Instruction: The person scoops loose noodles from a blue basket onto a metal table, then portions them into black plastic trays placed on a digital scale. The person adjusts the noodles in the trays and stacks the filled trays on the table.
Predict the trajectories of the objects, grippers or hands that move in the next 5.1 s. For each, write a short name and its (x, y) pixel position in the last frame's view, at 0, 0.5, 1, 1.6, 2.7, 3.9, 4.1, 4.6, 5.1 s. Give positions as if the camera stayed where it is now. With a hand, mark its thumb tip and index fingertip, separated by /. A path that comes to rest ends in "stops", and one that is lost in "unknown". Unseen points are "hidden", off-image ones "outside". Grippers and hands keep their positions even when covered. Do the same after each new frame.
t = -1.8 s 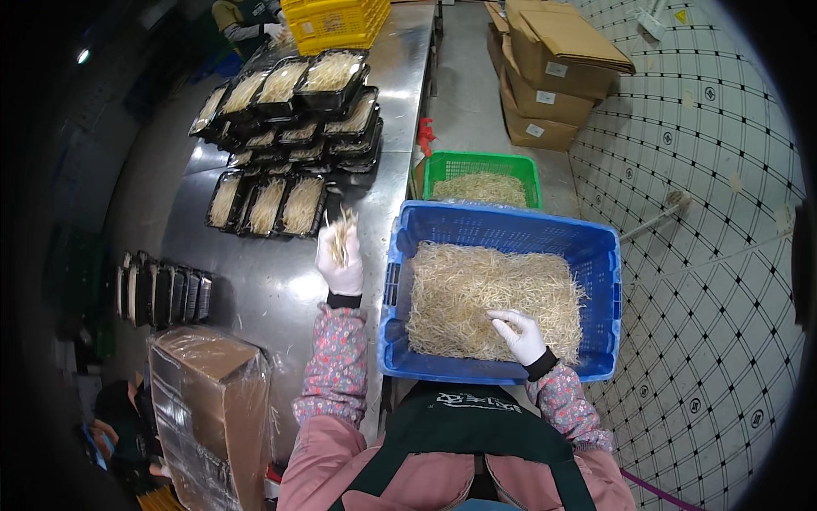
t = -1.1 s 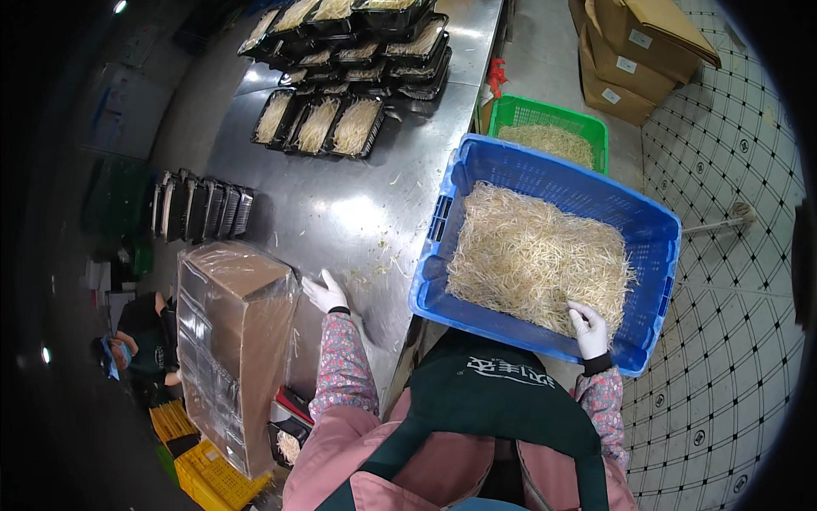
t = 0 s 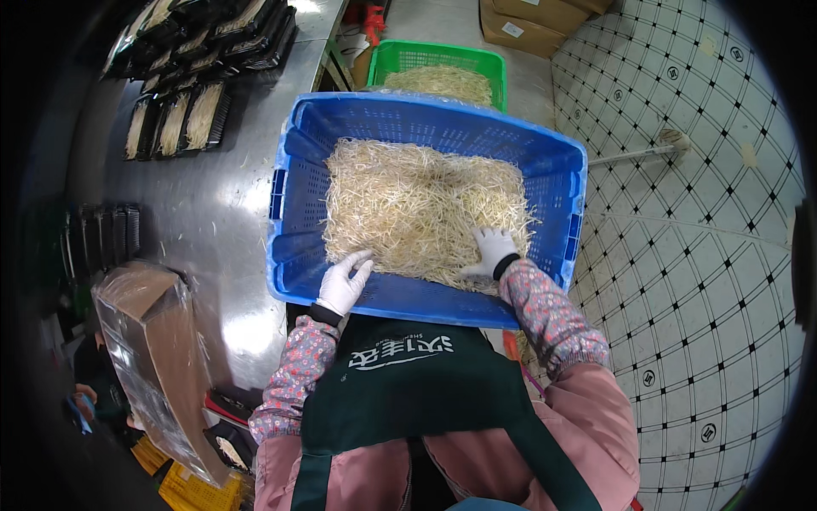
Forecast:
large bunch of pale noodles: hidden hidden hidden hidden hidden (452, 251) (443, 258) (166, 350) (183, 333)
left hand: (372, 266)/(370, 255) (409, 270)/(401, 249) (427, 279)/(437, 235) (425, 277)/(432, 245) (429, 280)/(439, 243) (430, 281)/(428, 267) (429, 271)/(431, 241) (229, 284)/(206, 249) (260, 322)/(237, 305)
right hand: (464, 273)/(477, 228) (484, 287)/(475, 259) (482, 269)/(475, 244) (483, 279)/(472, 250) (516, 129)/(520, 132) (487, 281)/(483, 244) (494, 274)/(493, 231) (286, 238)/(238, 207) (281, 279)/(240, 266)

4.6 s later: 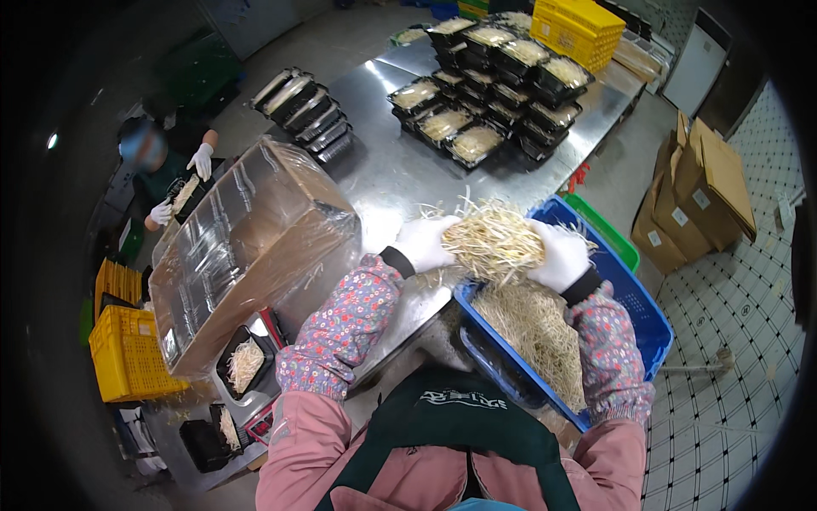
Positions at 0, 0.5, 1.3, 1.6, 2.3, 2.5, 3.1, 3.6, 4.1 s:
large bunch of pale noodles: (493, 240) (397, 248) (397, 260) stops
left hand: (455, 257)/(458, 221) (384, 305)/(382, 277) (362, 318)/(358, 319) (358, 310)/(356, 311) (354, 286)/(345, 270) (376, 272)/(366, 248) (391, 320)/(387, 299) (363, 291)/(355, 274) (348, 312)/(341, 301)
right hand: (534, 268)/(530, 224) (440, 292)/(422, 255) (418, 238)/(424, 239) (388, 253)/(395, 247) (580, 188)/(592, 184) (481, 204)/(490, 193) (448, 205)/(449, 204) (465, 206)/(459, 208) (385, 261)/(390, 256)

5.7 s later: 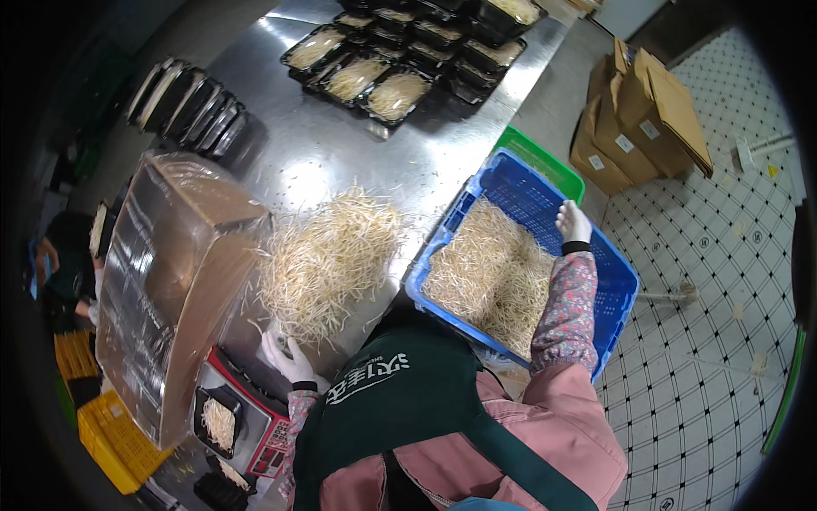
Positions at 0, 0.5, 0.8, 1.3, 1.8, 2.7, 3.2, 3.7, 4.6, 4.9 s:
large bunch of pale noodles: (328, 262) (328, 262) (328, 262) (328, 262) (325, 252) (311, 246) (304, 272) (300, 277) (321, 240) (322, 247)
left hand: (291, 339)/(269, 331) (292, 346)/(269, 339) (293, 345)/(271, 337) (299, 343)/(274, 338) (333, 326)/(289, 281) (277, 320)/(267, 298) (296, 359)/(261, 345) (273, 302)/(275, 299) (279, 282)/(277, 273) (275, 318)/(269, 308)
right hand: (572, 201)/(565, 202) (480, 229)/(486, 235) (477, 233)/(481, 236) (530, 207)/(526, 203) (388, 273)/(341, 233) (372, 217)/(364, 193) (369, 228)/(344, 202) (314, 265)/(291, 234) (337, 214)/(346, 200) (357, 195)/(358, 186)

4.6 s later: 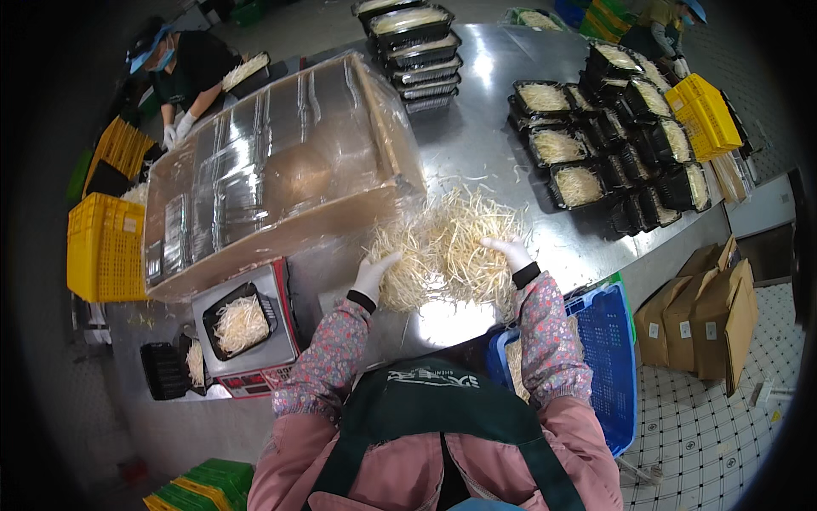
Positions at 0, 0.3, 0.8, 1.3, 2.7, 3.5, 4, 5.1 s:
large bunch of pale noodles: (449, 249) (447, 255) (426, 263) (430, 255) (430, 257) stops
left hand: (396, 256)/(395, 246) (363, 280)/(359, 267) (334, 298)/(317, 291) (362, 284)/(348, 273) (330, 296)/(331, 287) (332, 304)/(323, 294) (331, 305)/(323, 295) (338, 300)/(325, 290)
right hand: (481, 241)/(488, 233) (507, 239)/(507, 231) (487, 235)/(497, 222) (425, 273)/(440, 246) (481, 255)/(480, 250) (420, 285)/(425, 283) (407, 270)/(416, 270) (483, 262)/(486, 261)

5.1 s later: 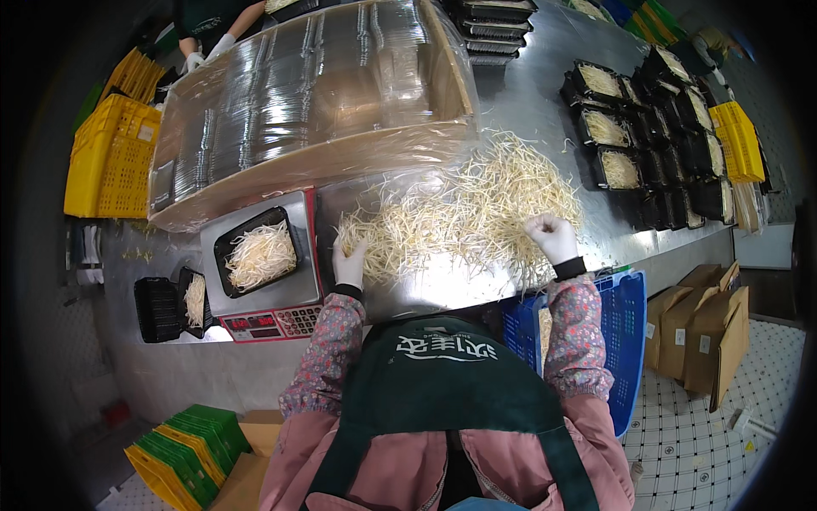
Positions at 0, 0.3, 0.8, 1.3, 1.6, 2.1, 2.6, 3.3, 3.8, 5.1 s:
left hand: (365, 241)/(351, 229) (413, 228)/(400, 210) (365, 238)/(359, 226) (361, 242)/(361, 230) (358, 242)/(362, 228) (375, 239)/(366, 229) (378, 235)/(370, 228) (380, 242)/(366, 228) stops
right hand: (528, 222)/(530, 222) (543, 240)/(544, 241) (623, 264)/(620, 263) (578, 234)/(574, 227) (420, 251)/(416, 223) (474, 260)/(470, 244) (394, 274)/(389, 246) (541, 225)/(543, 212) (516, 236)/(515, 228) (530, 225)/(532, 223)

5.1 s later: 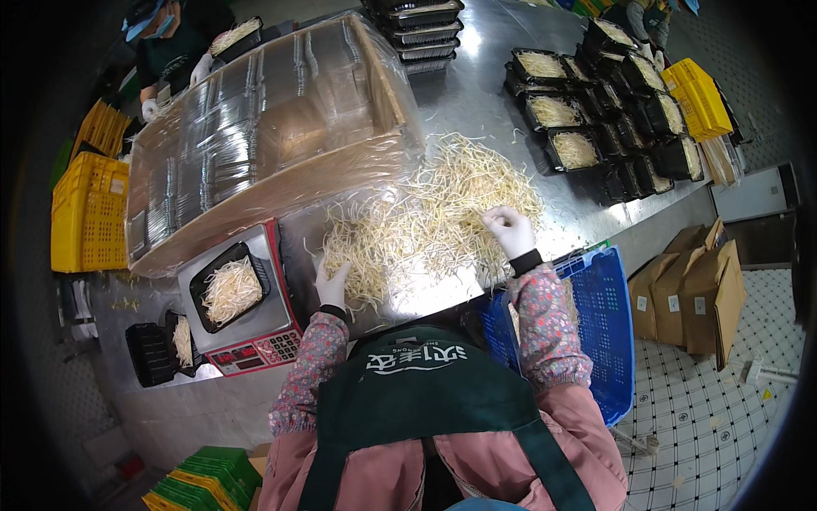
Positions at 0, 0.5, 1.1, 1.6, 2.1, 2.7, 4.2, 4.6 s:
left hand: (346, 263)/(333, 251) (345, 263)/(332, 251) (343, 265)/(331, 251) (344, 266)/(332, 252) (343, 265)/(332, 251) (345, 266)/(332, 253) (326, 270)/(324, 261) (324, 274)/(325, 267)
right hand: (487, 220)/(489, 218) (649, 254)/(643, 247) (491, 223)/(494, 223) (487, 226)/(491, 223) (483, 230)/(484, 231) (505, 242)/(504, 239) (441, 257)/(444, 239) (428, 265)/(416, 248)

